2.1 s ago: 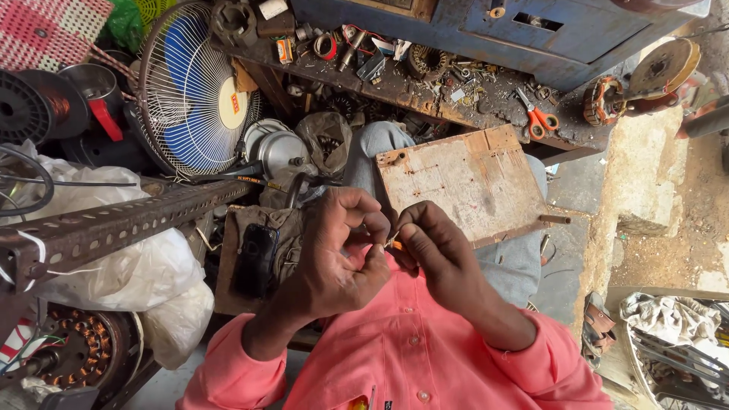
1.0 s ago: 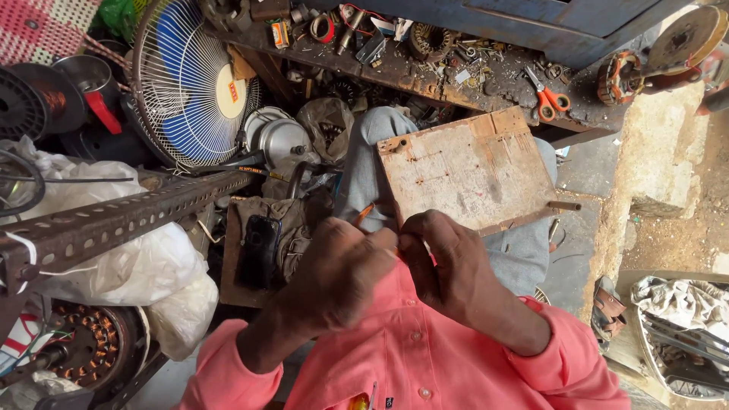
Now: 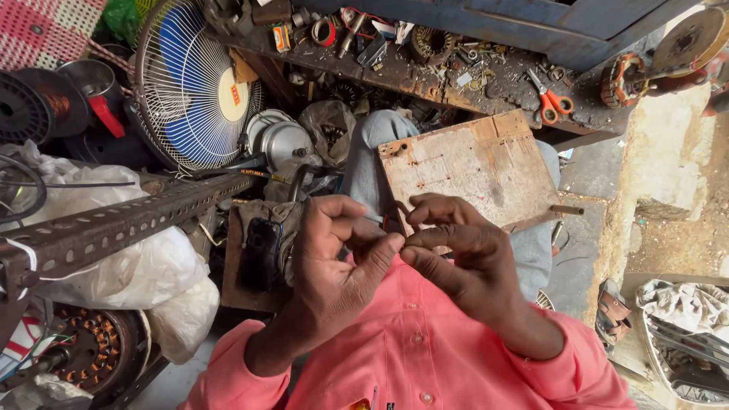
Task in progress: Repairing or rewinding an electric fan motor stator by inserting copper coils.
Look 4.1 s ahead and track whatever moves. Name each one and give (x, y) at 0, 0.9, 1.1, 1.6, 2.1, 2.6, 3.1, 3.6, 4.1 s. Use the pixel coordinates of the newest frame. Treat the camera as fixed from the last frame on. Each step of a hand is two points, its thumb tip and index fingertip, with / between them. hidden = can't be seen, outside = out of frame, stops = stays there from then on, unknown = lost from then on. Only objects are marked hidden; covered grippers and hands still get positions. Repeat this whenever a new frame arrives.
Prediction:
copper wire coil: (399, 222) (397, 221) (399, 220) (403, 220) (404, 218) (403, 224) (412, 228) (410, 221) (407, 218)
left hand: (396, 241)/(363, 213) (396, 239)/(379, 205) (405, 236)/(396, 214) (406, 236)/(403, 225) (418, 254)/(419, 233) (408, 241)/(408, 224) (414, 250)/(402, 210) (408, 245)/(405, 234) (405, 258)/(407, 248)
right hand: (410, 264)/(408, 249) (408, 243)/(408, 236) (413, 245)/(414, 236) (418, 240)/(417, 244) (420, 245)/(418, 238) (419, 249)/(420, 245) (438, 233)/(430, 230) (430, 238)/(425, 236) (427, 236)/(426, 238)

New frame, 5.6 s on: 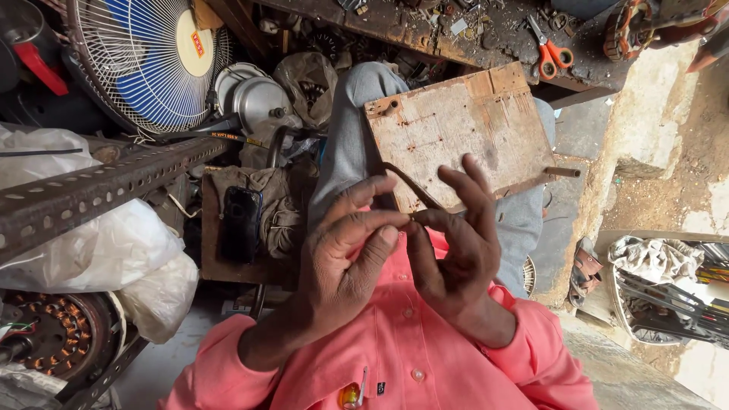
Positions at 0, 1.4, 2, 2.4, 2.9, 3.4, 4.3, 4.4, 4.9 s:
copper wire coil: (408, 196) (403, 191) (405, 195) (405, 194) (408, 208) (394, 195) (400, 207) (399, 207) (420, 212)
left hand: (394, 233)/(401, 220) (413, 234)/(427, 200) (410, 218)/(407, 200) (410, 216)/(412, 199) (415, 213)/(401, 190) (410, 228)/(407, 214) (390, 252)/(387, 234) (389, 251)/(383, 228) (405, 227)/(414, 198)
right hand: (414, 225)/(419, 216) (423, 226)/(418, 218) (425, 218)/(423, 215) (421, 219)/(424, 211) (430, 218)/(422, 224) (424, 223)/(419, 224) (422, 239)/(423, 232) (420, 239)/(422, 236) (440, 223)/(433, 227)

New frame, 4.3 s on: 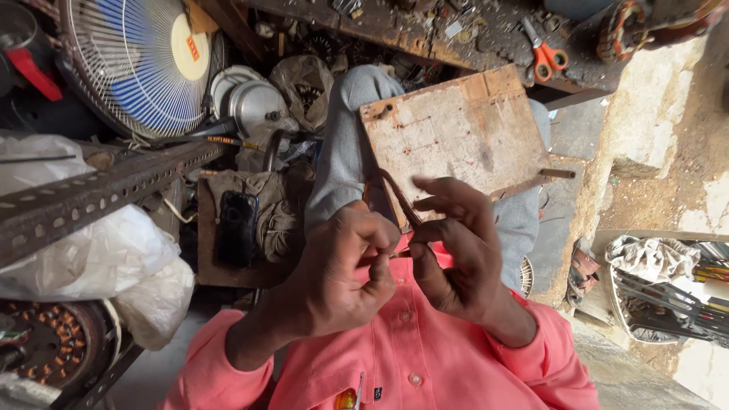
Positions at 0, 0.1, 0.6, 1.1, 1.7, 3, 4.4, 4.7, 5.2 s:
copper wire coil: (394, 212) (394, 212) (414, 217) (402, 239) (385, 239) (426, 179) (481, 234) (472, 232) (477, 241)
left hand: (385, 257)/(381, 239) (385, 256)/(377, 233) (399, 233)/(406, 205) (391, 249)/(392, 219) (370, 260)/(375, 186) (384, 301)/(415, 268) (496, 173)/(512, 161) (474, 162)/(491, 144) (479, 179)/(490, 173)
right hand: (417, 244)/(418, 236) (415, 243)/(417, 240) (434, 227)/(428, 231) (426, 252)/(415, 233) (418, 264)/(397, 256) (496, 146)/(463, 160) (539, 177)/(501, 192) (533, 176)/(497, 191) (516, 219)/(535, 144)

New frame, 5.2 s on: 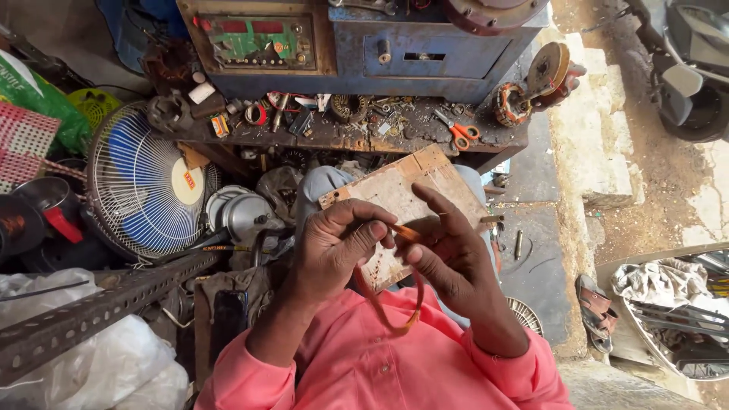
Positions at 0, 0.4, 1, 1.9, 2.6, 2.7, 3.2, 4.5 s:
copper wire coil: (393, 277) (397, 285) (487, 301) (459, 320) stops
left hand: (380, 227)/(391, 221) (389, 231)/(399, 227) (439, 273)/(449, 263) (421, 293)/(434, 281) (384, 290)/(393, 269) (385, 294)/(391, 275) (373, 290)/(378, 281) (416, 265)/(415, 228)
right hand: (412, 251)/(417, 193) (456, 225)/(450, 184) (500, 279)/(497, 266) (456, 241)/(459, 213) (437, 279)/(438, 274) (438, 278)/(439, 273) (438, 277)/(439, 273) (429, 284)/(431, 277)

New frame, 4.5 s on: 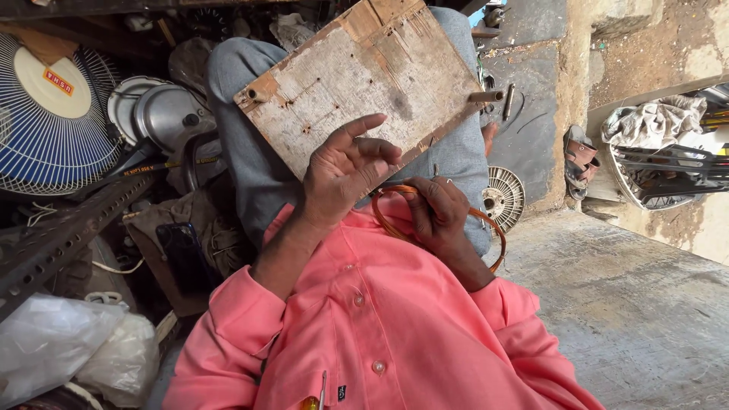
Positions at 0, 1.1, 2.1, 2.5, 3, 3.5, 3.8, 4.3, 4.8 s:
copper wire coil: (439, 225) (462, 225) (447, 233) (434, 236) (423, 230) (456, 199) (458, 192) (461, 200) (468, 206)
slotted metal stator ring: outside outside outside outside outside outside outside (282, 6) (287, 158)
left hand: (387, 173)/(382, 120) (388, 201)/(394, 164) (380, 198)/(394, 164) (373, 192)/(378, 174) (363, 187)/(374, 167) outside outside (293, 48)/(263, 8) (189, 171)/(216, 118)
right hand: (406, 191)/(408, 181) (391, 226)/(390, 211) (381, 229)/(380, 213) (380, 230)/(379, 227) (376, 231)/(375, 227) (416, 179)/(416, 179) (415, 174)/(418, 171) (415, 180)/(417, 177) (414, 180)/(418, 180)

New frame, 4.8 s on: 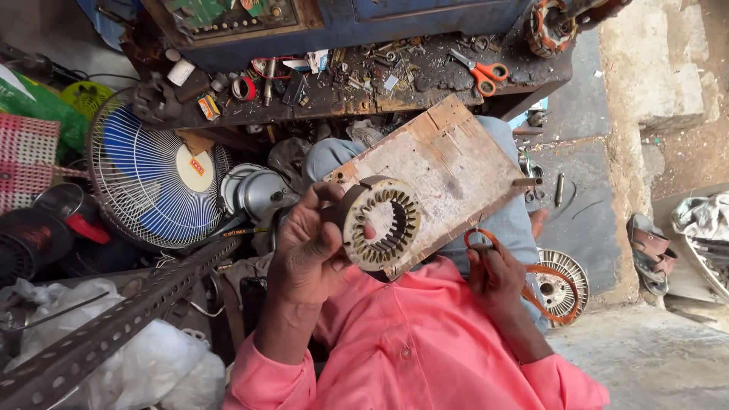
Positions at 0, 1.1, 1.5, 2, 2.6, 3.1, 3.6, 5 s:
copper wire coil: (522, 277) (499, 265) (511, 259) (494, 261) (495, 251) (488, 237) (489, 236) (446, 229)
slotted metal stator ring: (379, 223) (405, 217) (400, 216) (402, 209) (410, 220) (414, 225) (416, 226) (423, 220)
left hand: (327, 228)/(341, 194) (398, 222)/(389, 186) (391, 221)/(391, 203) (396, 225)/(404, 206) (401, 253)/(407, 231) (407, 261)/(411, 234) (409, 263)/(414, 234) (415, 231)/(414, 225)
right hand: (471, 249)/(474, 250) (445, 245)/(446, 245) (465, 234)/(460, 240) (441, 236)/(441, 240) (433, 249)/(436, 248) (432, 245)/(437, 260) (433, 244)/(438, 259) (440, 228)/(449, 247)

